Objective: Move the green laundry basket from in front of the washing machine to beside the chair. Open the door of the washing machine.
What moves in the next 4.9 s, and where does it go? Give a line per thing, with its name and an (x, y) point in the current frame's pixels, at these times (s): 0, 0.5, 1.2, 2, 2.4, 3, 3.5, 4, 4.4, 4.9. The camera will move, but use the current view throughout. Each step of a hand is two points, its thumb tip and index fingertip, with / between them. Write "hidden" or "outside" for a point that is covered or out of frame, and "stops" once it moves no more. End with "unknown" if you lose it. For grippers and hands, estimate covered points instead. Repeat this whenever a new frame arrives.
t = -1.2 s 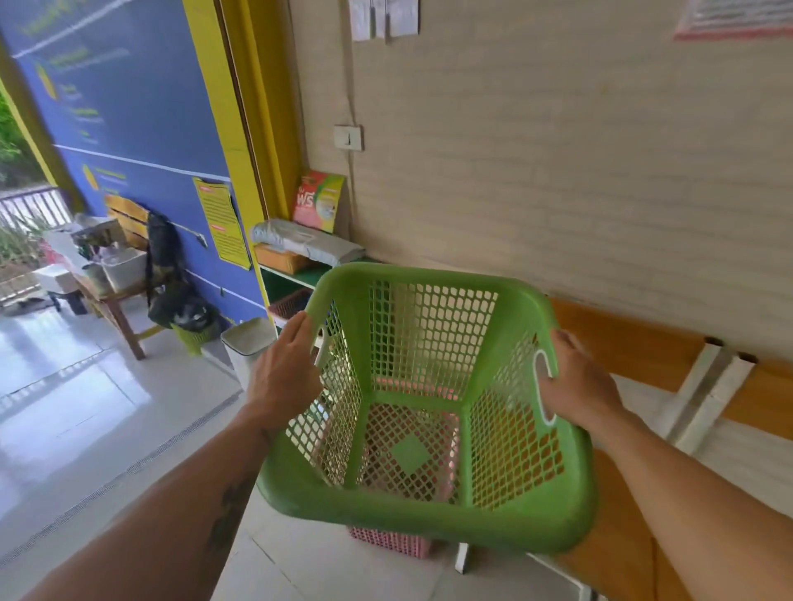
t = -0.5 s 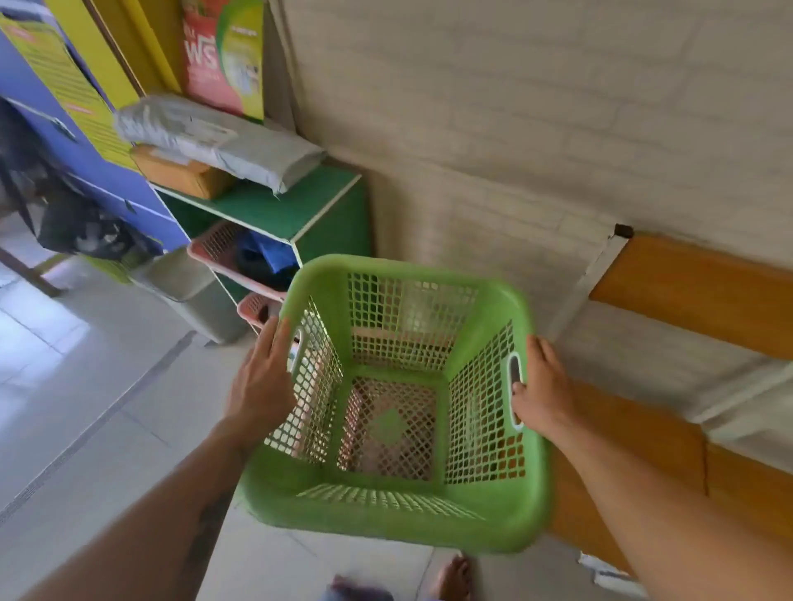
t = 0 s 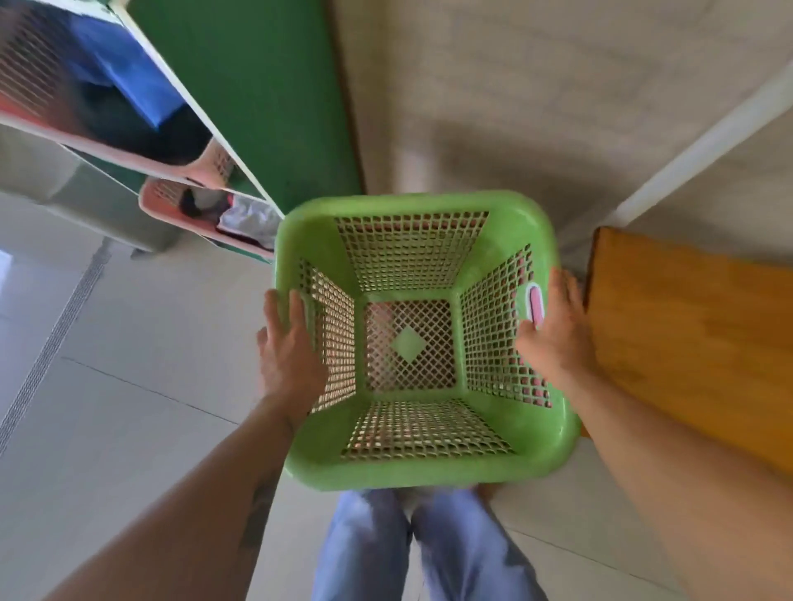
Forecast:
green plastic laundry basket: (415, 341) (426, 380) hidden hidden hidden hidden hidden hidden hidden hidden
left hand: (307, 365)/(297, 300) (384, 319)/(408, 273) unknown
right hand: (522, 325)/(558, 266) (666, 409)/(704, 353) unknown

